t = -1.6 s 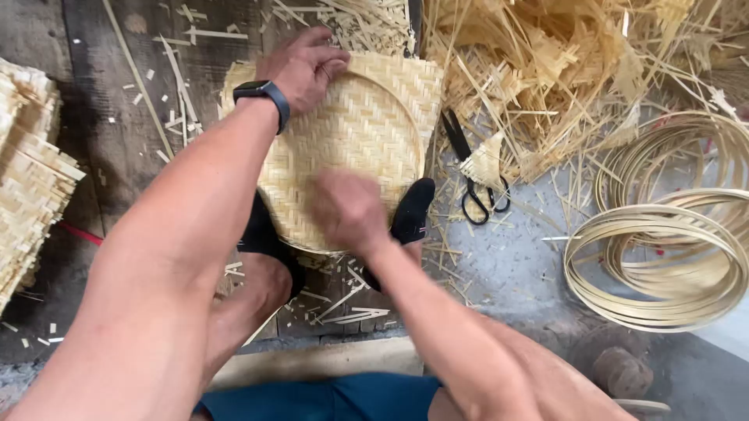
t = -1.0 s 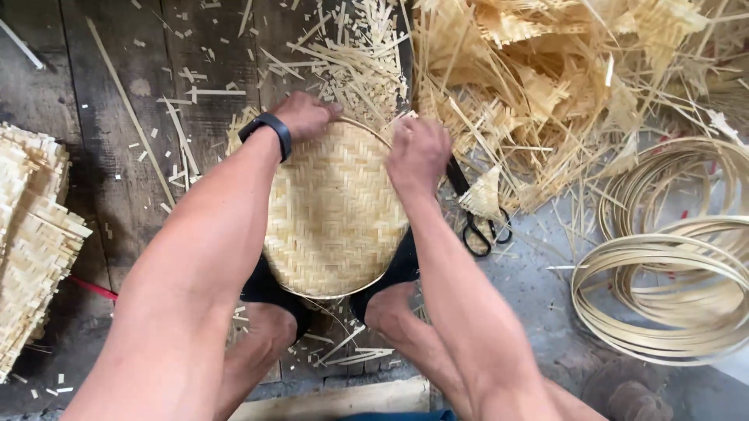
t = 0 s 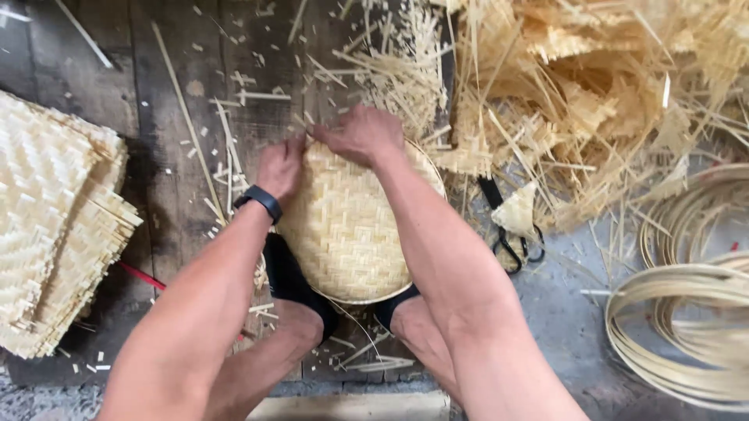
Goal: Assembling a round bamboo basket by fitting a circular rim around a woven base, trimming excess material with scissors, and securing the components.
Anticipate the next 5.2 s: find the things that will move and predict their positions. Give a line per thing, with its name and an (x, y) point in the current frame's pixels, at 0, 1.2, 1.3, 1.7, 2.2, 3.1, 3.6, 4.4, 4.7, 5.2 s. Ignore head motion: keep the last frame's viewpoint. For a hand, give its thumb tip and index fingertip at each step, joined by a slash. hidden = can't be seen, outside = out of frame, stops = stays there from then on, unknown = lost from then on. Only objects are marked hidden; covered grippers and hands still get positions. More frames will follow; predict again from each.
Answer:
round woven bamboo basket with rim: (351, 220) (344, 188) (349, 176) (365, 190) (368, 198) (351, 200) (349, 202) (354, 187) (352, 182) (360, 195)
round wooden mold: hidden hidden hidden (363, 187) (366, 198) (351, 198) (351, 201) (354, 187) (352, 182) (362, 194)
black scissors: (506, 228) (506, 228) (506, 228) (506, 228) (482, 214) (493, 169) (437, 158) (447, 203) (458, 180) (456, 176)
left hand: (300, 132)/(300, 155) (244, 154)/(251, 166) (230, 142)/(254, 136) (269, 154)/(292, 154) (419, 201)/(379, 140) (357, 252)/(402, 213) (354, 251)/(400, 216) (394, 229)/(409, 178) (392, 232)/(408, 176) (378, 247)/(415, 201)
right hand: (309, 126)/(352, 145) (443, 177)/(416, 181) (473, 179)/(438, 177) (470, 200)/(453, 190) (493, 250)/(507, 233) (480, 205)/(466, 220) (433, 163)/(442, 183) (443, 229)/(471, 229) (472, 203)/(487, 202) (464, 200)/(489, 196)

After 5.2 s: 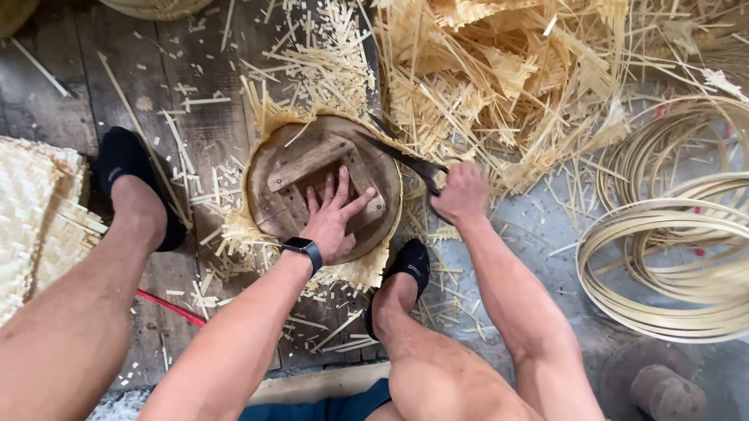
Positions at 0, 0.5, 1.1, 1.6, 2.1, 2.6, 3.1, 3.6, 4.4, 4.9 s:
black scissors: (412, 161) (396, 152) (397, 146) (398, 153) (399, 149) (391, 150) (402, 153) (391, 151) (400, 170) (406, 170)
left hand: (349, 240)/(374, 190) (331, 250)/(370, 212) (365, 239)/(353, 184) (340, 253)/(355, 199) (314, 257)/(349, 216) (369, 226)/(342, 167) (350, 243)/(355, 181) (317, 250)/(355, 207) (365, 247)/(345, 187) (364, 247)/(343, 188)
right hand: (429, 185)/(454, 176) (411, 176)/(441, 155) (424, 167)/(437, 158) (426, 174)/(440, 165) (426, 180)/(448, 168) (426, 170)/(436, 160) (426, 178)/(442, 165) (435, 169)/(446, 162) (425, 193)/(440, 181) (432, 192)/(438, 191)

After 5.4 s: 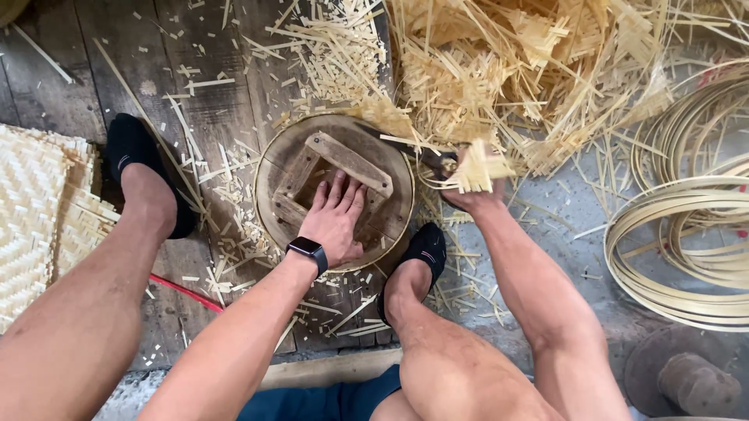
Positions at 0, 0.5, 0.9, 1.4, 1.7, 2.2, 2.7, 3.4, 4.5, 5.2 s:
round woven bamboo basket with rim: (335, 193) (332, 192) (330, 195) (332, 195) (335, 198) (331, 200) (343, 202) (337, 202) (342, 200) (351, 168)
round wooden mold: (335, 193) (333, 192) (331, 195) (333, 196) (335, 199) (332, 200) (341, 204) (340, 205) (342, 200) (352, 169)
black scissors: (415, 152) (419, 145) (439, 131) (421, 144) (551, 66) (482, 228) (513, 168) stops
left hand: (360, 249)/(359, 184) (331, 249)/(360, 196) (315, 261)/(356, 212) (312, 241)/(354, 221) (330, 248)/(361, 221) (376, 224)/(362, 209) (365, 104)/(360, 108) (392, 144)/(377, 135) (269, 208)/(269, 214) (334, 245)/(318, 244)
right hand: (450, 171)/(463, 162) (446, 169)/(472, 163) (456, 156)/(475, 150) (457, 153)/(472, 161) (541, 78)/(559, 90) (501, 249)/(527, 247) (500, 210)/(517, 207) (405, 201)/(410, 201) (406, 228)/(413, 220) (415, 215)/(420, 220)

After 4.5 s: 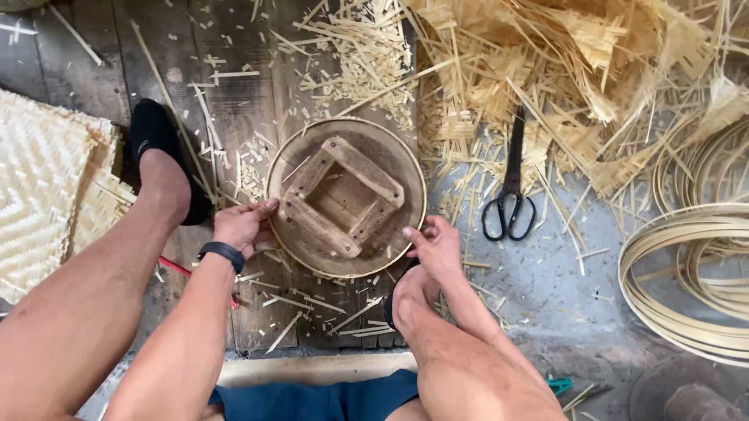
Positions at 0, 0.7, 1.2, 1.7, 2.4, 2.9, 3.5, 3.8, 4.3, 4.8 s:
round woven bamboo basket with rim: (345, 198) (357, 166) (336, 128) (273, 98) (359, 170) (359, 125) hidden hidden hidden hidden
round wooden mold: (345, 198) (357, 168) (374, 139) (423, 209) (375, 185) (342, 168) stops
square woven bamboo mat: (37, 187) (37, 187) (37, 187) (37, 187) (37, 187) (37, 187) (37, 187) (37, 187) (37, 187) outside
left hand: (272, 201)/(272, 207) (335, 242)/(319, 240) (330, 218)/(286, 161) (158, 98)/(177, 157) (316, 119)/(266, 91) (345, 231)/(369, 206) outside outside (98, 134)/(32, 72) (104, 219)/(79, 215)
right hand: (408, 230)/(416, 222) (418, 218)/(423, 222) (364, 154)/(354, 135) (481, 202)/(440, 178) (437, 189)/(447, 192) (456, 217)/(459, 224) (429, 238)/(433, 237) (429, 237)/(432, 235) (433, 221)/(437, 228) (419, 209)/(419, 226)

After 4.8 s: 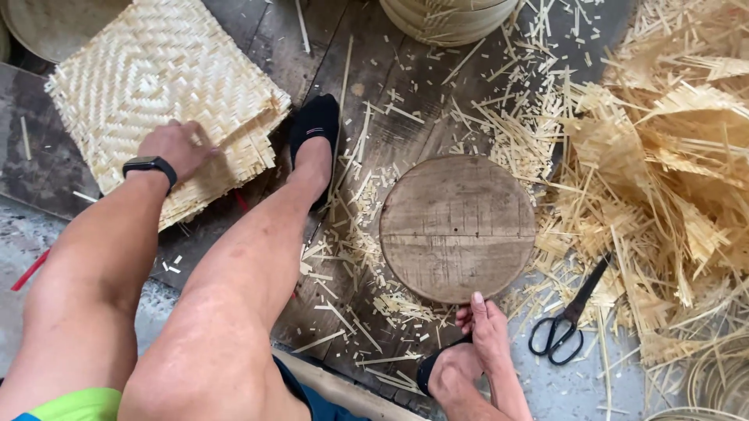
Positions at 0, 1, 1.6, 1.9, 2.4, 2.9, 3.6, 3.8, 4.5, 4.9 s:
square woven bamboo mat: (161, 91) (168, 111) (281, 61) (443, 233) (441, 218) (479, 238) (424, 213) (410, 203) (399, 192) (445, 222)
left hand: (218, 151)/(197, 136) (268, 141)/(255, 132) (336, 175)/(351, 155) (419, 335)/(448, 323) (384, 203)/(362, 201) (454, 284)/(454, 278) (372, 204)/(357, 198) (372, 200)/(356, 197) (353, 186)/(339, 180) (507, 200)/(499, 198)
right hand: (477, 295)/(465, 309) (472, 305)/(460, 311) (495, 296)/(476, 292) (520, 285)/(502, 278) (496, 271)/(534, 268) (428, 270)/(446, 239) (507, 274)/(528, 257) (637, 391)/(665, 400) outside outside

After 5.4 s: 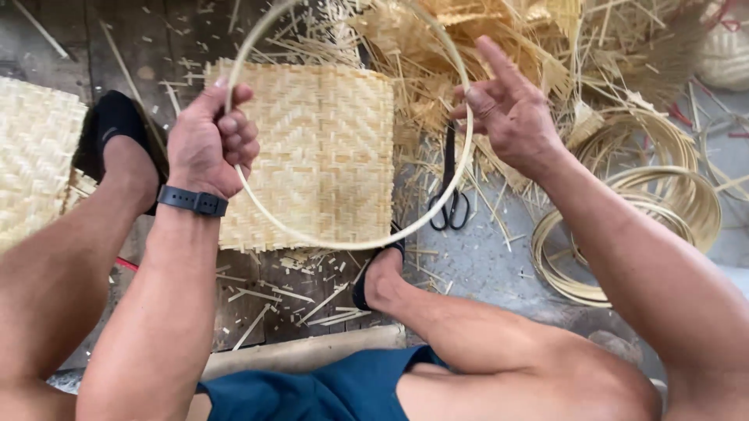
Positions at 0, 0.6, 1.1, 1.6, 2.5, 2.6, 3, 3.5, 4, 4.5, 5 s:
square woven bamboo mat: (307, 157) (307, 157) (307, 157) (307, 157) (307, 157) (307, 157) (307, 157) (295, 159) (305, 158) (310, 175) (308, 174)
bamboo rim hoop: (351, 117) (309, 98) (314, 121) (302, 157) (303, 158) (307, 162) (305, 157) (298, 162) (304, 161) (311, 174) (307, 171)
left hand: (219, 81)/(242, 97) (191, 91)/(204, 95) (205, 107)/(214, 112) (219, 158)/(216, 156) (222, 164)/(218, 160) (225, 167)/(220, 164) (223, 160)/(216, 159) (295, 102)/(293, 80) (297, 93)/(299, 87) (317, 96)/(309, 114) (314, 90)/(291, 110)
right hand: (469, 94)/(488, 36) (431, 89)/(416, 82) (405, 116)/(407, 115) (375, 163)/(381, 146) (380, 163)/(385, 155) (380, 162)/(385, 155) (381, 160)/(386, 154) (264, 262)/(265, 199) (268, 239)/(265, 204) (325, 105)/(325, 100) (350, 112)/(346, 108)

